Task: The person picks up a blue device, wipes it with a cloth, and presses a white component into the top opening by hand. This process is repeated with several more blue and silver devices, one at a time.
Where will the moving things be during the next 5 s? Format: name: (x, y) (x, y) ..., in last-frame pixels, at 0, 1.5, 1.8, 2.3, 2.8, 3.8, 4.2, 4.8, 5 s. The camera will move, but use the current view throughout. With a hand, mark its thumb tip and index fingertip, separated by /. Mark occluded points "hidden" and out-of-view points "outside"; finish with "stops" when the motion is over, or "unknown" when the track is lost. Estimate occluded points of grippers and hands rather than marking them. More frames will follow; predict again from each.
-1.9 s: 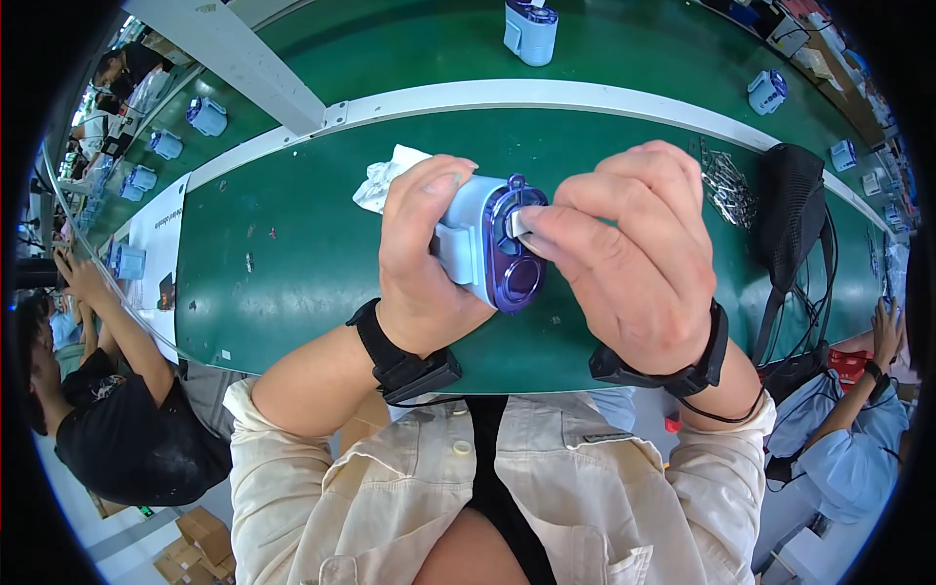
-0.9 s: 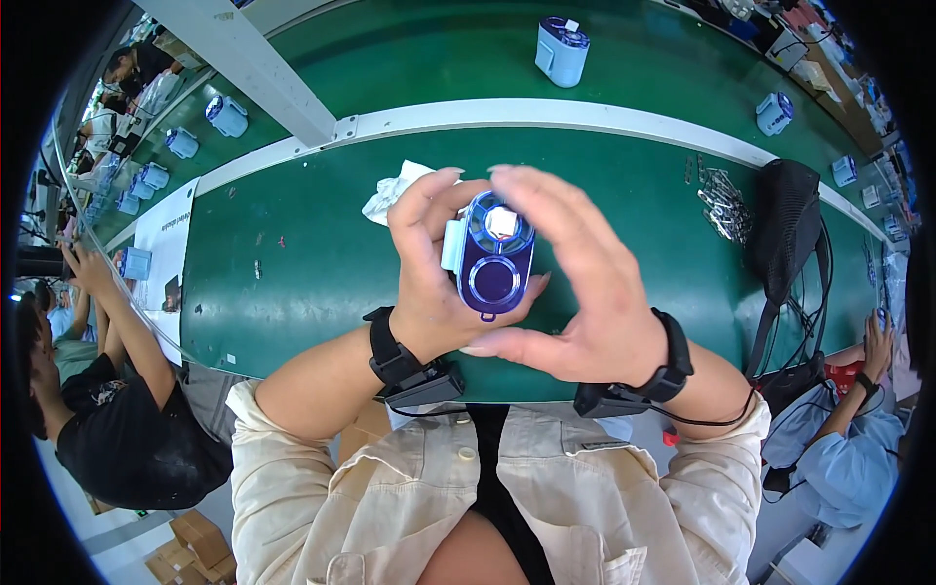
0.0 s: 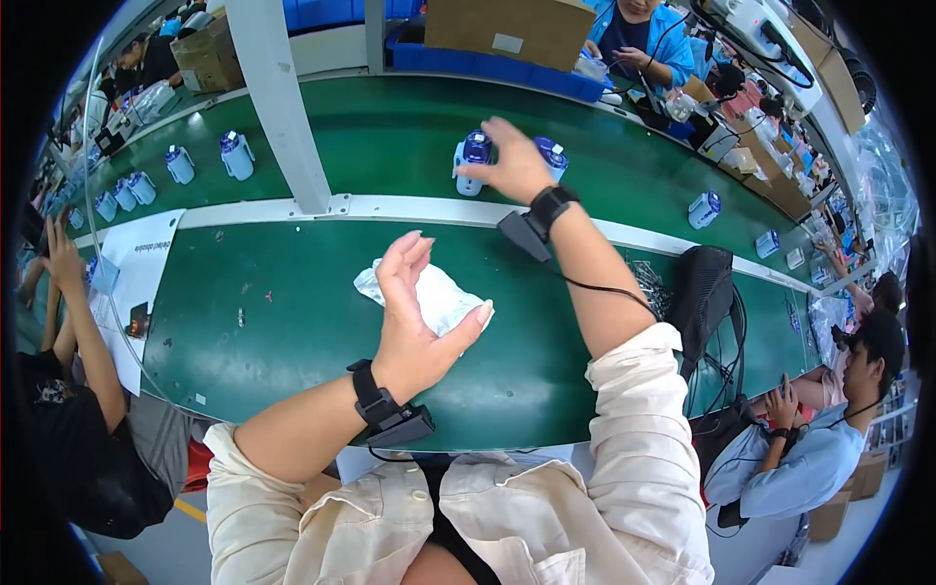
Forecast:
light blue device with purple top: (472, 161) (527, 187) stops
light blue device with purple top: (548, 158) (540, 342) (515, 335) (501, 323) (507, 338) (499, 331) (489, 323) (500, 332) (498, 330)
left hand: (484, 318)/(411, 233) (494, 430)/(474, 214) (523, 388)/(501, 241) (512, 358)/(487, 251) (517, 375)/(498, 266) (507, 359)/(487, 261) (505, 358)/(478, 259) (509, 354)/(491, 270) (504, 350)/(487, 268)
right hand: (471, 159)/(490, 112) (555, 369)/(551, 236) (533, 377)/(523, 275) (532, 319)/(532, 299) (538, 325)/(533, 316) (527, 341)/(523, 301) (522, 334)/(514, 298) (533, 334)/(530, 306) (530, 335)/(530, 305)

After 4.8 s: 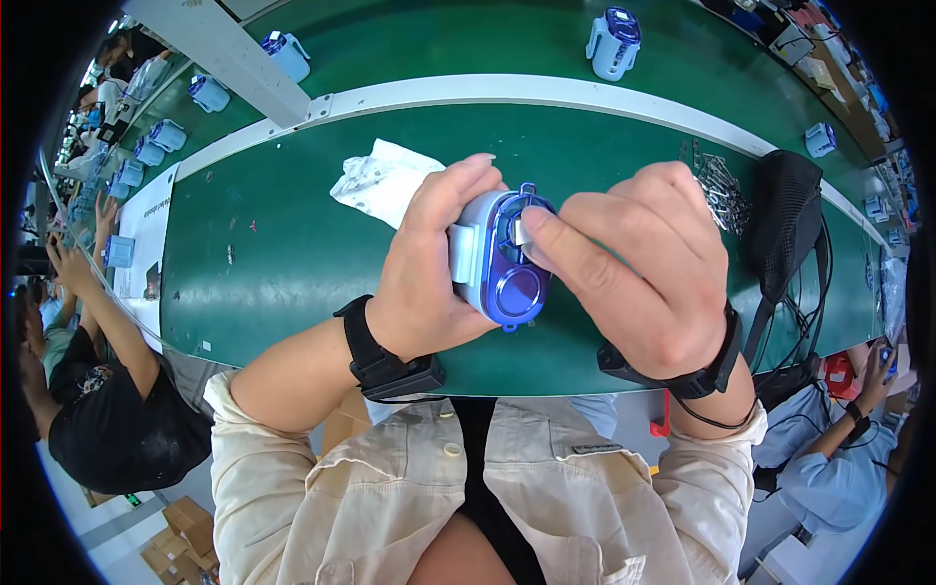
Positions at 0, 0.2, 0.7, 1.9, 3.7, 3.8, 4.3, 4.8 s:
light blue device with purple top: (500, 256) (499, 252) (488, 251) (491, 254) (495, 214) (494, 201) (574, 26) (605, 33)
left hand: (535, 274)/(486, 158) (529, 269)/(481, 156) (536, 281)/(467, 151) (536, 288)/(478, 157) (535, 263)/(445, 151) (536, 251)/(442, 138) (533, 244)/(415, 141) (504, 206)/(382, 128)
right hand: (562, 254)/(548, 214) (558, 254)/(550, 212) (546, 259)/(541, 209) (564, 248)/(555, 207) (482, 226)/(462, 160) (479, 214)/(463, 150) (577, 3)/outside (407, 41)/outside

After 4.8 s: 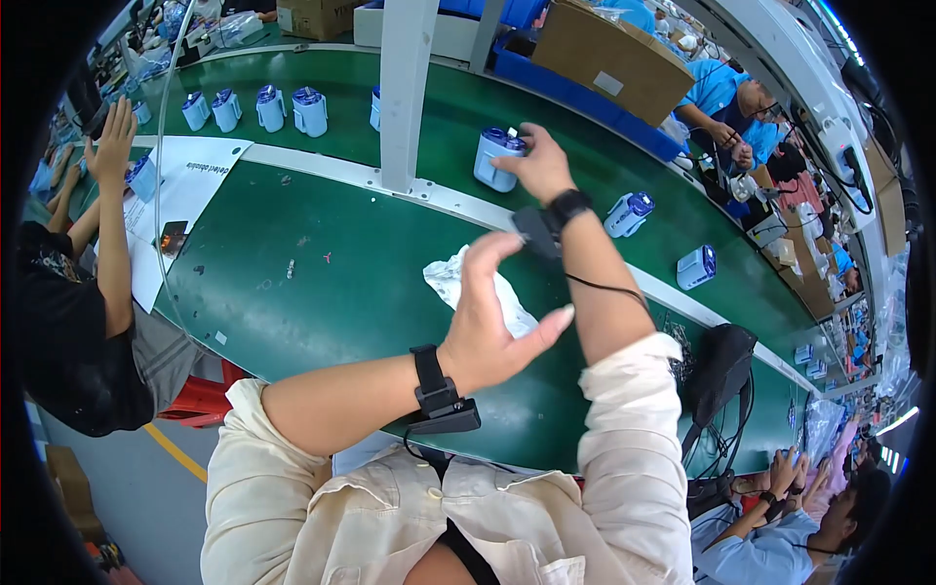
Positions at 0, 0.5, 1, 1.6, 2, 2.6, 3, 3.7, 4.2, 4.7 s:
light blue device with purple top: (500, 158) (568, 347) (556, 358) (557, 366) (554, 360) (550, 349) (553, 348) (553, 353) (549, 341) (567, 359)
left hand: (556, 326)/(517, 247) (569, 404)/(564, 264) (554, 386)/(558, 289) (556, 405)/(565, 290) (552, 390)/(559, 286) (546, 381)/(554, 282) (552, 386)/(556, 286) (550, 387)/(558, 291) (553, 379)/(549, 278) (564, 399)/(570, 295)
right hand: (495, 162)/(521, 130) (581, 391)/(580, 311) (578, 367)/(593, 348) (590, 359)/(595, 352) (586, 370)/(594, 344) (576, 364)/(581, 325) (583, 348)/(596, 318) (577, 356)/(587, 334) (577, 357)/(582, 321) (587, 349)/(561, 313)

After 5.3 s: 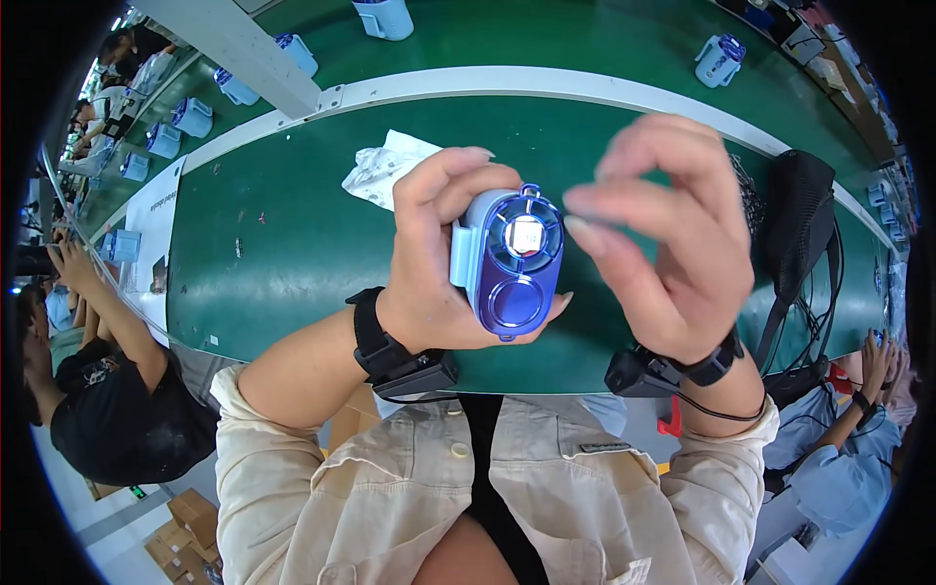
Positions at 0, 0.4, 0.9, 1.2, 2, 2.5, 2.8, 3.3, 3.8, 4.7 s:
light blue device with purple top: (507, 262) (508, 254) (510, 248) (519, 250) (512, 255) (507, 250) (503, 247) (578, 58) (627, 32) (627, 32)
light blue device with purple top: (383, 16) (383, 16) (383, 16) (383, 16) (383, 16) (383, 16) (383, 16) (383, 16) (383, 16) (513, 313)
left hand: (557, 299)/(478, 149) (558, 284)/(476, 146) (558, 279)/(486, 152) (560, 277)/(495, 155) (564, 291)/(492, 152) (557, 293)/(489, 153) (562, 299)/(464, 145) (540, 237)/(447, 120) (530, 224)/(448, 129) (533, 371)/(553, 183)
right hand: (594, 240)/(586, 186) (562, 266)/(555, 223) (559, 253)/(555, 209) (573, 250)/(570, 210) (573, 235)/(557, 176) (553, 275)/(535, 226) (524, 297)/(563, 114) (565, 80)/(592, 12) outside (611, 291)/(564, 223)

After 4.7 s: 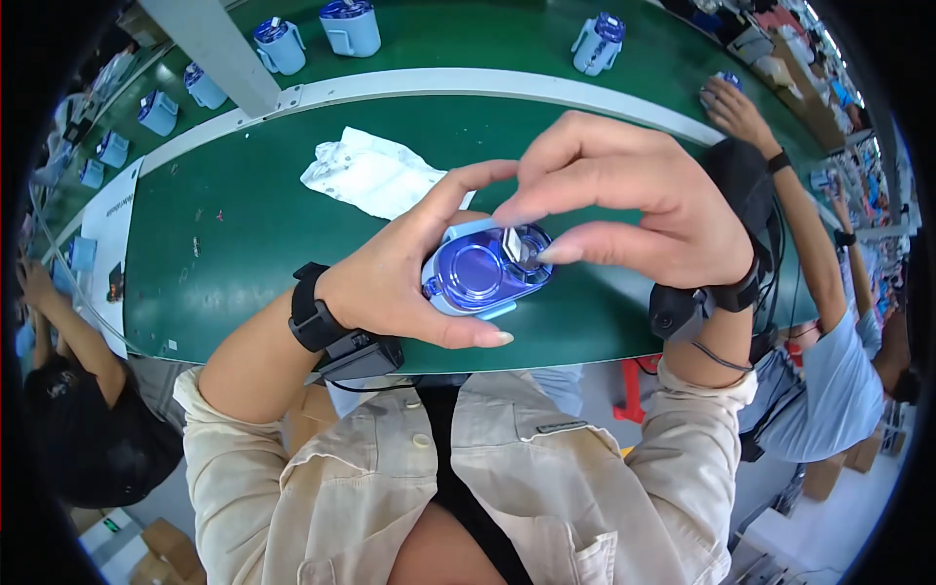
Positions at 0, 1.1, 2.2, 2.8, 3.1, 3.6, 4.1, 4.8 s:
light blue device with purple top: (486, 269) (469, 237) (474, 245) (487, 237) (491, 238) (483, 216) (565, 38) (593, 30)
light blue device with purple top: (350, 26) (350, 26) (350, 26) (350, 26) (350, 26) (350, 26) (350, 26) (414, 6)
left hand: (495, 350)/(506, 179) (501, 268)/(436, 136) (513, 270)/(441, 147) (514, 265)/(451, 162) (515, 259)/(450, 159) (516, 258)/(435, 139) (504, 237)/(399, 109) (482, 201)/(380, 93)
right hand: (564, 267)/(520, 205) (501, 195)/(510, 188) (507, 224)/(468, 165) (513, 224)/(466, 195) (512, 229)/(462, 200) (511, 211)/(459, 146) (557, 55)/(581, 1) (484, 43)/(495, 12)

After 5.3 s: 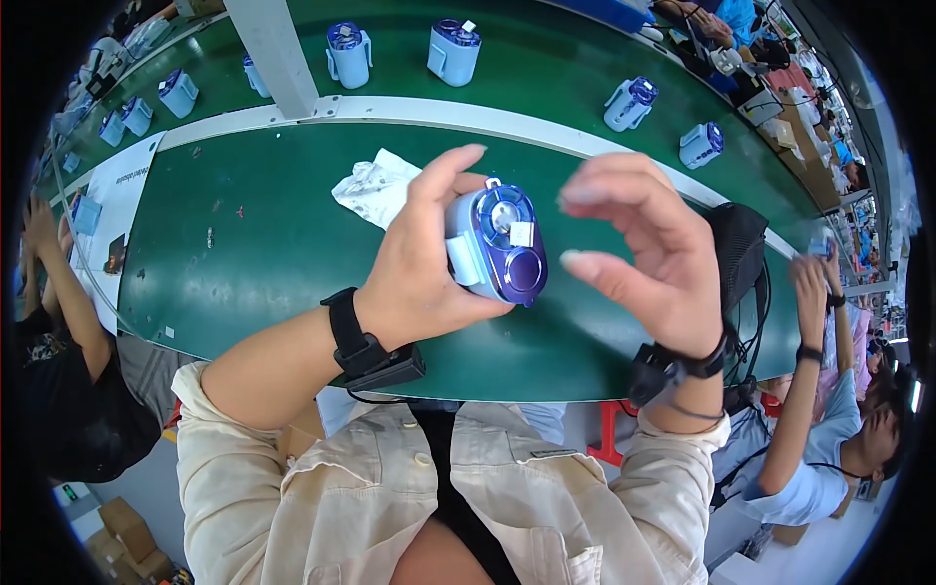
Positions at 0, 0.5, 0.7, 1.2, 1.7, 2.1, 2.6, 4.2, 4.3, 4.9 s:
light blue device with purple top: (496, 244) (512, 261) (516, 287) (516, 294) (516, 284) (515, 285) (526, 290) (513, 280) (512, 279) (531, 292)
left hand: (522, 300)/(485, 154) (525, 310)/(490, 205) (523, 341)/(505, 225) (518, 357)/(509, 235) (511, 341)/(507, 230) (519, 355)/(509, 231) (521, 354)/(512, 242) (504, 352)/(516, 232) (503, 351)/(516, 232) (509, 361)/(516, 243)
right hand: (570, 272)/(574, 187) (554, 275)/(551, 238) (558, 283)/(543, 250) (556, 288)/(536, 249) (551, 289)/(541, 241) (560, 286)/(542, 218) (530, 308)/(515, 231) (560, 275)/(552, 248) (560, 274)/(550, 246) (531, 289)/(501, 217)

